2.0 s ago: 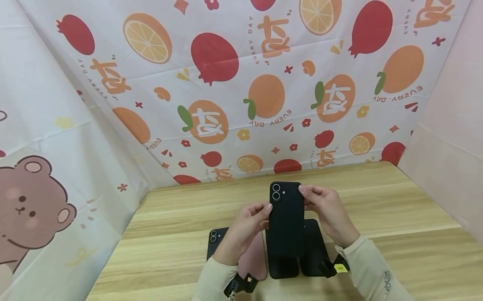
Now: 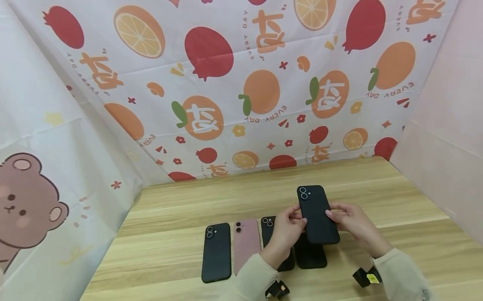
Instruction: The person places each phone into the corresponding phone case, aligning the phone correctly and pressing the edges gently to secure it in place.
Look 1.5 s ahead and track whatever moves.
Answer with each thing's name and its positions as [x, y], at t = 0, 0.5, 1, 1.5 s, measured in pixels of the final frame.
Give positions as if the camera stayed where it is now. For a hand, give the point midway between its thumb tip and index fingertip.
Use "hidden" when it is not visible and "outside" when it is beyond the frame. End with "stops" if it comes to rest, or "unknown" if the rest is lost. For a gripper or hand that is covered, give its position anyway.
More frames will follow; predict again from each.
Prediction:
phone in black case: [318, 215] [331, 225] [337, 231] [336, 234]
left hand: [293, 214] [306, 227] [316, 236] [319, 239]
right hand: [315, 210] [327, 218] [333, 224] [332, 230]

